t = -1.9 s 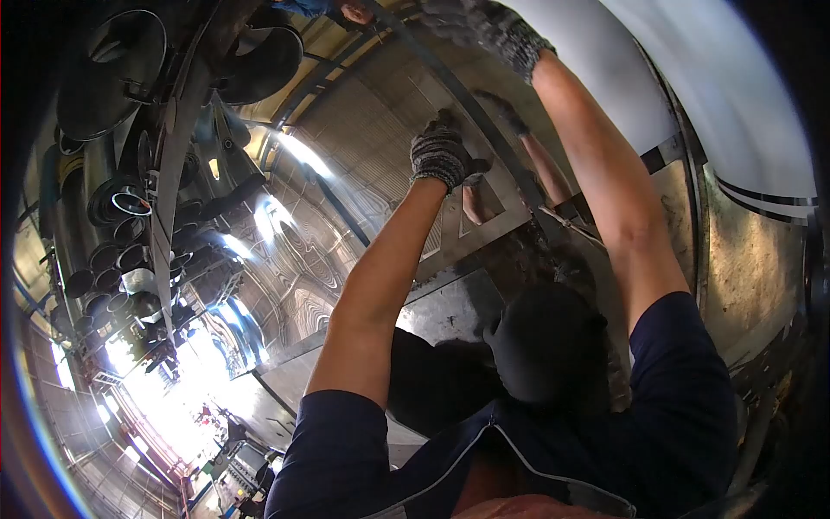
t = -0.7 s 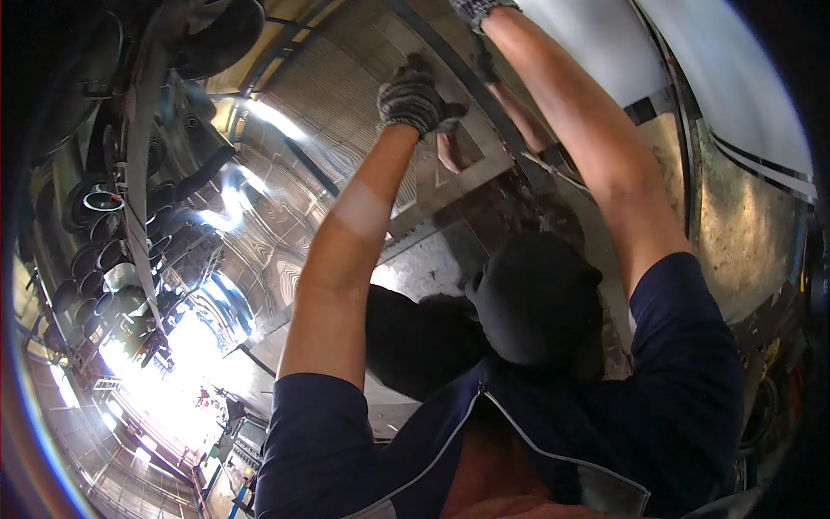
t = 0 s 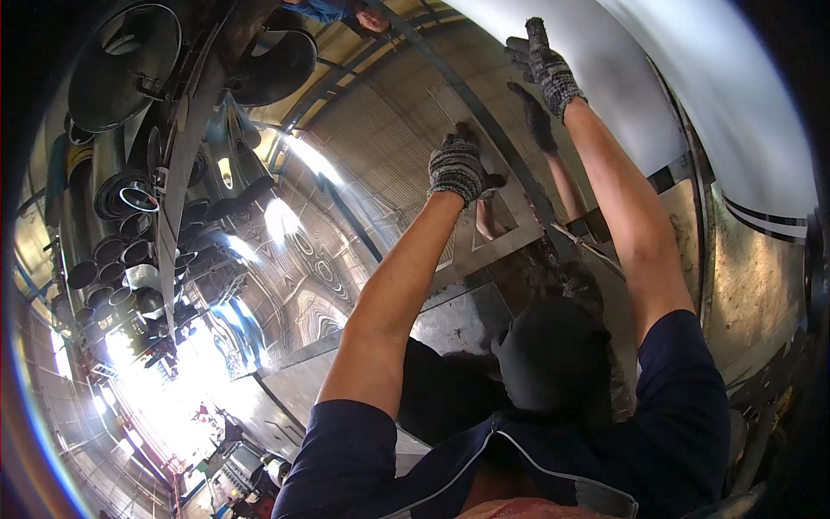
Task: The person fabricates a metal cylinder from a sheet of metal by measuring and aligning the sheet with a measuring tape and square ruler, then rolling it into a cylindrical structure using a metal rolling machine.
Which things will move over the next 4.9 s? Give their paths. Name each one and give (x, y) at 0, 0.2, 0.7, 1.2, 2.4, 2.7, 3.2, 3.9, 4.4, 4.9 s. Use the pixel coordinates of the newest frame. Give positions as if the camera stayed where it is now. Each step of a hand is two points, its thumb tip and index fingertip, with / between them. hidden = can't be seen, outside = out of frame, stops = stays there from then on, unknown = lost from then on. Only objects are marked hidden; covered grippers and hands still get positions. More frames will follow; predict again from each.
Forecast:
right hand: (529, 26)/(511, 44) (534, 45)/(518, 62) (474, 80)/(478, 59) unknown

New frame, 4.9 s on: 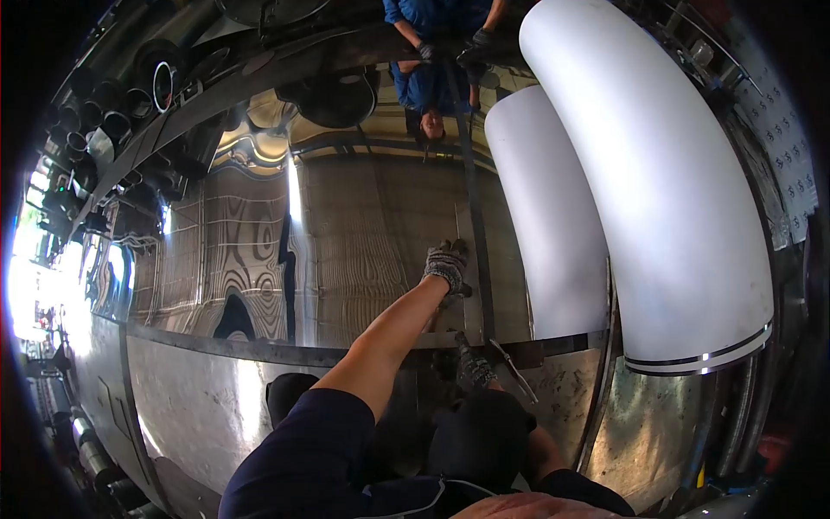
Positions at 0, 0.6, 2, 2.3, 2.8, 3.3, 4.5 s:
metal triangular square ruler: (455, 301) (455, 301) (455, 301) (455, 301) (436, 287) (211, 415) outside
left hand: (468, 294)/(465, 249) (469, 295)/(462, 250) (462, 308)/(453, 268) (435, 346)/(439, 315) (409, 342)/(418, 312) (210, 471)/(209, 442) outside
right hand: (449, 369)/(445, 374) (451, 365)/(446, 368) (444, 359)/(440, 353) (437, 353)/(434, 344) (441, 357)/(440, 352) (384, 448)/(397, 429) (144, 330)/(183, 336)

